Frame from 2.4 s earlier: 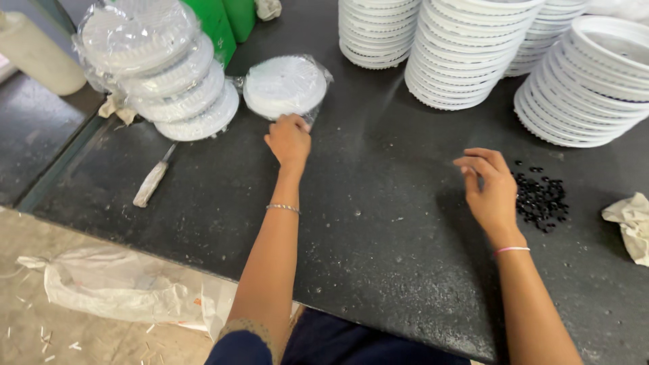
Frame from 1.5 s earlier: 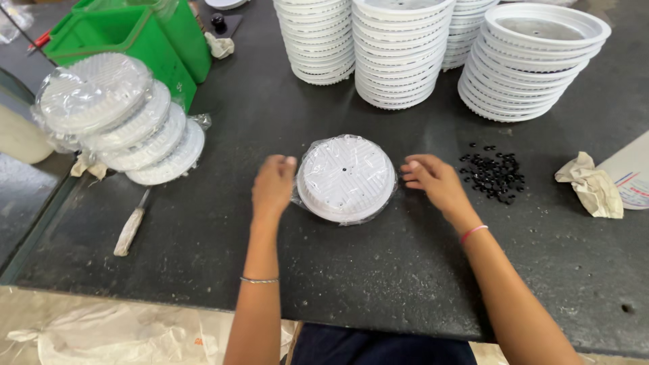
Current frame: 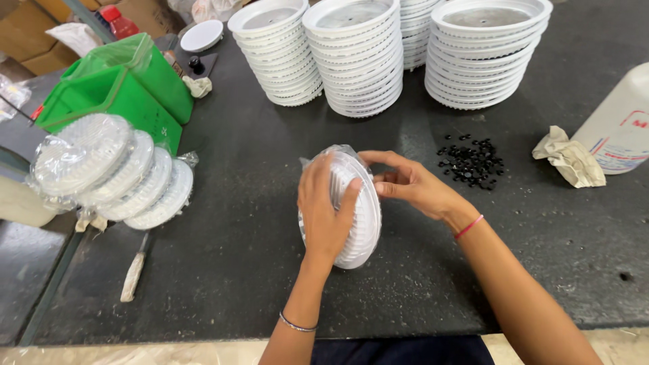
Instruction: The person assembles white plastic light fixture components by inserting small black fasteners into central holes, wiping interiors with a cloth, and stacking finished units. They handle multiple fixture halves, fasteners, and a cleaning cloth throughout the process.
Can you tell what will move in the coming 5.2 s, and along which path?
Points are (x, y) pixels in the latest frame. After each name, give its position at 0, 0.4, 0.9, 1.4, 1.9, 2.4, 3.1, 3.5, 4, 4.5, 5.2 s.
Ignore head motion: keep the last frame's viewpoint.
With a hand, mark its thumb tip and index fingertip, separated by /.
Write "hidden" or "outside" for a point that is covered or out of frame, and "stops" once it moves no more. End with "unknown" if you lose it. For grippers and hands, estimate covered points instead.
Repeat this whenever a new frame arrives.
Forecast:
white round ribbed fixture housing: (343, 211) (340, 219) (323, 207) (339, 198) (328, 197) (334, 186) (350, 201) (355, 200) (365, 199) stops
white round ribbed fixture housing: hidden hidden (357, 205) (367, 193) (364, 196) (364, 195) hidden hidden hidden hidden hidden
clear plastic bag: (342, 206) (339, 214) (334, 203) (342, 191) (336, 191) (343, 181) (351, 197) (359, 195) (374, 201) (389, 198) (386, 201)
left hand: (351, 186)/(326, 158) (350, 187)/(344, 178) (302, 162)/(297, 159) (326, 145)/(319, 138) (360, 179)/(353, 176) (309, 147)/(306, 147) (373, 174)/(370, 172) (325, 165)/(321, 164) (309, 175)/(306, 174) (301, 172)/(299, 172) (324, 182)/(328, 189)
right hand: (377, 187)/(362, 159) (373, 189)/(365, 181) (375, 163)/(377, 164) (375, 178)/(366, 152) (374, 174)/(373, 160) (391, 171)/(394, 164) (381, 190)/(371, 187) (402, 185)/(394, 152) (424, 170)/(418, 161) (460, 144)/(454, 147) (445, 186)/(430, 169)

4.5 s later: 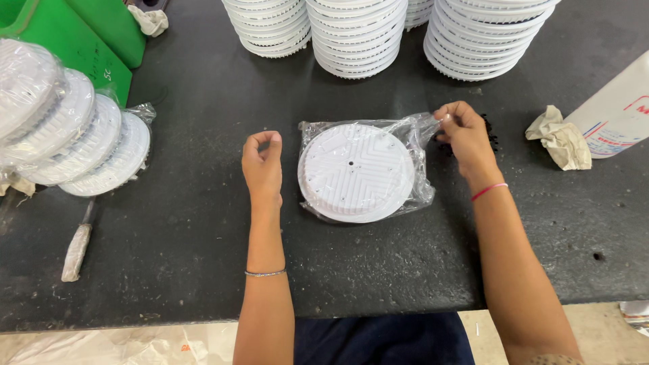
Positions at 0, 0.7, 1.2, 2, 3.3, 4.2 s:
white round ribbed fixture housing: (355, 169) (355, 169) (322, 166) (333, 165) (357, 133) (370, 134)
clear plastic bag: (367, 168) (365, 172) (336, 163) (346, 162) (302, 181) hidden
left hand: (276, 135)/(274, 136) (301, 148)/(304, 155) (268, 151)/(269, 152) (279, 149)/(276, 150) (296, 175)/(277, 143) (189, 323)/(196, 327)
right hand: (444, 117)/(438, 119) (426, 160)/(413, 141) (405, 152)/(402, 146) (397, 149)/(391, 145) (406, 131)/(404, 133) (421, 128)/(419, 130)

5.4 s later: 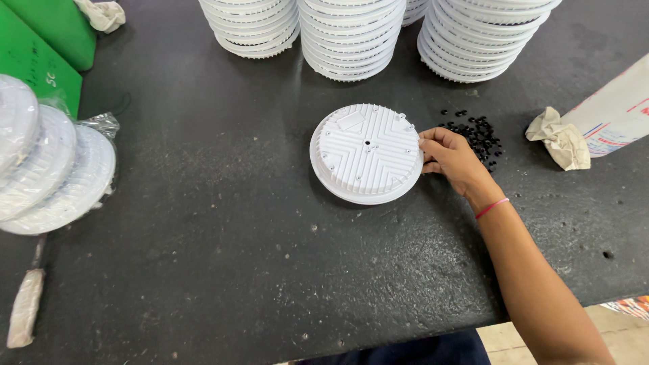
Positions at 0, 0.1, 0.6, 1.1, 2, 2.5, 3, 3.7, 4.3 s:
white round ribbed fixture housing: (367, 150) (365, 149) (353, 146) (352, 144) (381, 153) (395, 159) (401, 166) (402, 166) (410, 163)
white round ribbed fixture housing: hidden hidden hidden hidden (338, 134) (342, 139) (349, 130) (331, 130) (319, 130)
left hand: (245, 299)/(249, 291) (244, 296)/(246, 290) outside (279, 118)/(284, 113) (316, 125)/(326, 135) (321, 139)/(320, 137) (307, 130)/(304, 120) (282, 127)/(280, 118) (267, 125)/(267, 115)
right hand: (420, 141)/(414, 142) (418, 140)/(412, 142) (402, 138)/(396, 138) (417, 125)/(415, 118) (433, 130)/(428, 130) (440, 134)/(433, 133) (440, 127)/(431, 130) (440, 125)/(429, 128) (444, 123)/(433, 125)

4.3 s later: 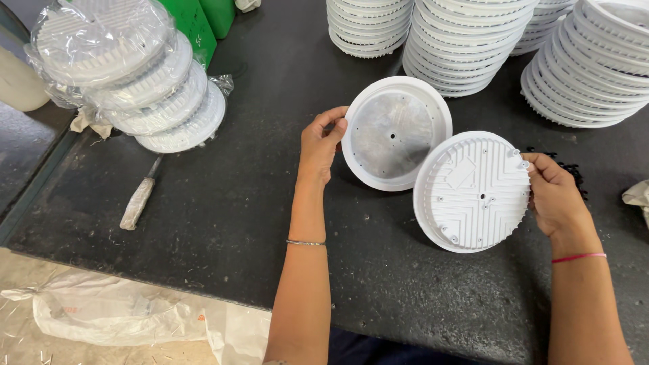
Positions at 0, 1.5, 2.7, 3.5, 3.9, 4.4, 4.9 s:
white round ribbed fixture housing: (476, 193) (479, 153) (453, 169) (442, 172) (439, 175) (433, 174) (481, 149)
white round ribbed fixture housing: (396, 134) (306, 125) stops
left hand: (348, 118)/(350, 110) (395, 129)/(406, 144) (358, 118)/(405, 105) (356, 118)/(397, 106) (357, 121)/(384, 112) (347, 122)/(353, 105) (429, 160)/(415, 153)
right hand: (527, 163)/(513, 162) (550, 150)/(536, 143) (570, 149)/(508, 124) (547, 147)/(487, 127) (531, 149)/(478, 136) (497, 154)/(471, 142) (550, 157)/(540, 138)

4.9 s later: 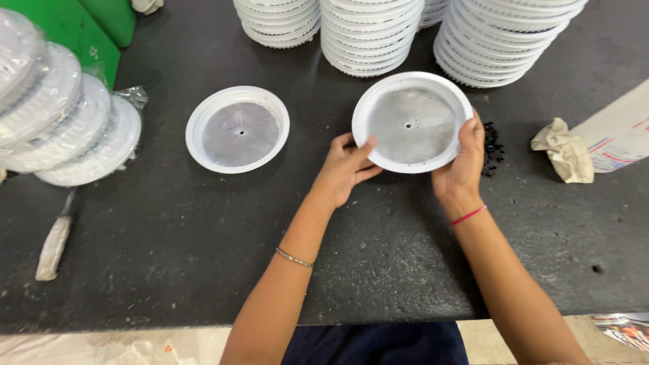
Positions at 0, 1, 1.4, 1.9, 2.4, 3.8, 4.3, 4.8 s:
white round ribbed fixture housing: (412, 123) (353, 191) (353, 187) (353, 187) (353, 187) (353, 187) (364, 188) (363, 195)
crumpled off-white cloth: (564, 151) (545, 132) outside outside outside hidden hidden (637, 69)
white plastic bottle with red label: (617, 132) (617, 132) (617, 132) (617, 132) outside outside outside (610, 128)
left hand: (370, 141)/(358, 136) (333, 144)/(335, 138) (321, 125)/(323, 122) (319, 124)/(323, 121) (319, 124)/(322, 122) (315, 119)/(315, 114) (331, 155)/(316, 146) (340, 156)/(350, 141)
right hand: (475, 119)/(464, 103) (547, 150)/(538, 137) outside outside outside outside unknown

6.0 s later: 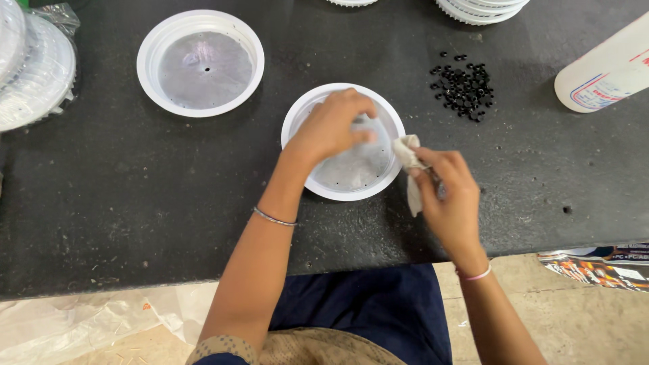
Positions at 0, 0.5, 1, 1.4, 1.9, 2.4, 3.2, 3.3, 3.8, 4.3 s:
crumpled off-white cloth: (410, 162) (396, 152) (393, 170) (397, 151) (393, 164) (384, 163) (325, 100) (355, 99) (401, 146) (300, 97)
left hand: (365, 144)/(367, 117) (360, 190)/(382, 133) (361, 189)/(385, 135) (361, 188)/(383, 134) (361, 188)/(384, 134) (368, 180)/(363, 120) (381, 178)/(368, 130) (383, 177)/(368, 129) (383, 178)/(367, 131) (386, 176)/(373, 127)
right hand: (416, 171)/(417, 152) (408, 171)/(402, 157) (413, 171)/(403, 158) (414, 171)/(404, 159) (414, 170)/(403, 159) (412, 173)/(399, 162) (345, 91)/(330, 93) (379, 96)/(361, 95) (422, 154)/(409, 141) (322, 96)/(309, 92)

